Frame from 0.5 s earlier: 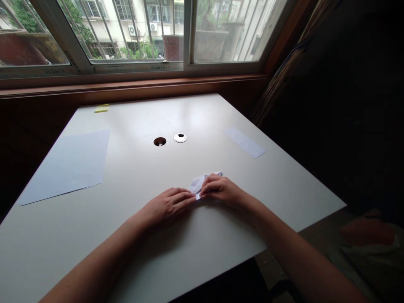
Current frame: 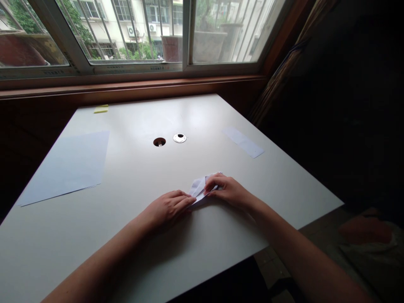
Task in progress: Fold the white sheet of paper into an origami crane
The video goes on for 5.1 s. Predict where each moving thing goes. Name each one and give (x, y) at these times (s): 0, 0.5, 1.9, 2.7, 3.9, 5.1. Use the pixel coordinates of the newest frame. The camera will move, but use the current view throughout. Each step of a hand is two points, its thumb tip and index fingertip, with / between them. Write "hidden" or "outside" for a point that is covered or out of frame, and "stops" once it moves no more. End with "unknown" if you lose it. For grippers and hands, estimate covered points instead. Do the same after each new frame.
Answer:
partly folded white paper crane: (201, 189) (202, 191) (203, 189) (194, 189) (187, 181) (187, 181)
left hand: (188, 211)/(197, 201) (188, 212)/(198, 204) (187, 209)/(200, 200) (189, 209)/(201, 200) (178, 199)/(194, 191) (178, 200)/(194, 192)
right hand: (208, 194)/(206, 193) (207, 190)/(205, 188) (206, 189)/(209, 189) (198, 186)/(197, 184) (187, 176)/(188, 173) (188, 177)/(189, 175)

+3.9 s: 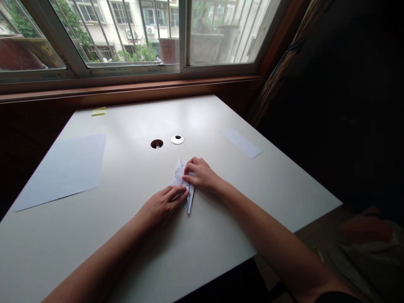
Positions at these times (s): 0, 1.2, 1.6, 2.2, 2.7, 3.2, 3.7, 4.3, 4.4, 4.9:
left hand: (175, 202)/(190, 193) (175, 203)/(191, 195) (176, 205)/(192, 197) (179, 211)/(196, 206) (180, 211)/(196, 207) (181, 213)/(195, 207) (178, 210)/(191, 206) (181, 214)/(194, 210) stops

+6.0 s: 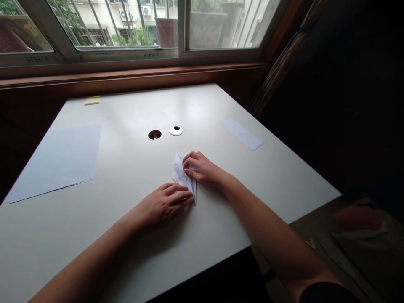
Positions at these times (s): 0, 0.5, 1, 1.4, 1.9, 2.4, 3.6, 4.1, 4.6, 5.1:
left hand: (182, 207)/(196, 199) (185, 207)/(196, 200) (186, 206)/(201, 198) (184, 207)/(199, 200) (183, 206)/(197, 201) (183, 201)/(195, 192) (181, 199)/(193, 192) (180, 198)/(192, 191) stops
right hand: (186, 171)/(184, 170) (187, 171)/(186, 170) (187, 170)/(187, 170) (187, 169)/(187, 169) (187, 169)/(187, 168) (188, 166)/(187, 167) (186, 166)/(187, 166) (190, 161)/(190, 161) (183, 171)/(183, 169) (183, 170)/(179, 171)

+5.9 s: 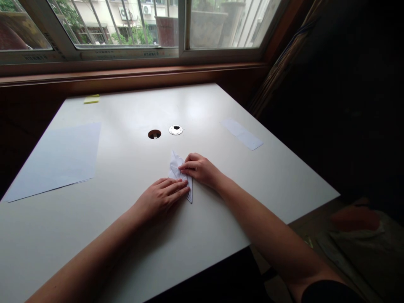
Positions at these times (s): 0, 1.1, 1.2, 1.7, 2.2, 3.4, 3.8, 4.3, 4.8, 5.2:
partly folded white paper crane: (181, 174) (178, 177) (176, 177) (165, 179) (162, 185) stops
left hand: (177, 197)/(190, 190) (177, 198)/(191, 189) (176, 196)/(190, 188) (168, 188)/(181, 181) (174, 191)/(182, 184) stops
right hand: (182, 171)/(179, 170) (181, 174)/(177, 177) (182, 172)/(177, 175) (186, 178)/(184, 177) (190, 187)/(185, 185) (195, 192)/(184, 187) (193, 188)/(188, 186) (194, 190)/(187, 189) stops

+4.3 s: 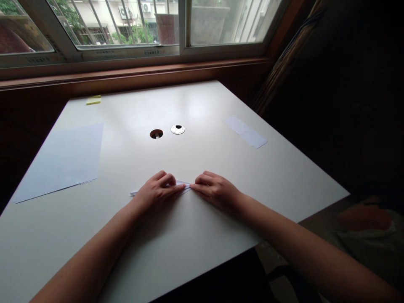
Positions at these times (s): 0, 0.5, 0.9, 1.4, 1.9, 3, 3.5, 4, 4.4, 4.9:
partly folded white paper crane: (165, 187) (164, 187) (164, 187) (164, 186) (165, 186) (166, 185) (168, 179) stops
left hand: (177, 192)/(188, 186) (176, 192)/(187, 186) (176, 192)/(188, 185) (177, 192)/(189, 186) (176, 192)/(183, 187) (175, 191)/(182, 188) (173, 188)/(180, 185) (170, 186)/(174, 181) (171, 185)/(174, 181) (168, 180)/(170, 170)
right hand: (197, 190)/(190, 189) (200, 191)/(192, 189) (200, 190)/(190, 186) (197, 194)/(189, 186) (197, 192)/(188, 186) (194, 193)/(184, 189) (195, 196)/(183, 189) (194, 196)/(183, 189) (189, 199)/(183, 191) (190, 199)/(177, 188)

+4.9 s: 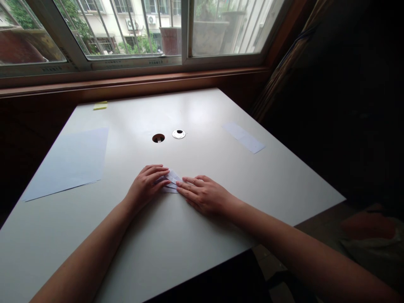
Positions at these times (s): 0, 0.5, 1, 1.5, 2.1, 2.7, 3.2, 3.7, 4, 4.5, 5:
partly folded white paper crane: (170, 181) (178, 191) (177, 193) (176, 193) (176, 194) (175, 194) (173, 193) (171, 193) (180, 188) (181, 187) (179, 184)
left hand: (168, 181)/(170, 172) (168, 184)/(173, 181) (167, 185)/(172, 185) (172, 191)/(176, 188) (171, 193)/(172, 191) (172, 187)/(165, 185) (166, 182)/(160, 181) (158, 174)/(160, 174) (174, 194)/(183, 186) (174, 192)/(183, 183) (177, 197)/(188, 190)
right hand: (189, 200)/(177, 189) (196, 199)/(191, 197) (188, 204)/(181, 192) (188, 204)/(180, 193) (190, 201)/(179, 197) (189, 199)/(178, 197) (189, 200)/(178, 198) (188, 201)/(177, 198) (189, 199)/(180, 190) (201, 205)/(189, 196) (205, 207)/(192, 198)

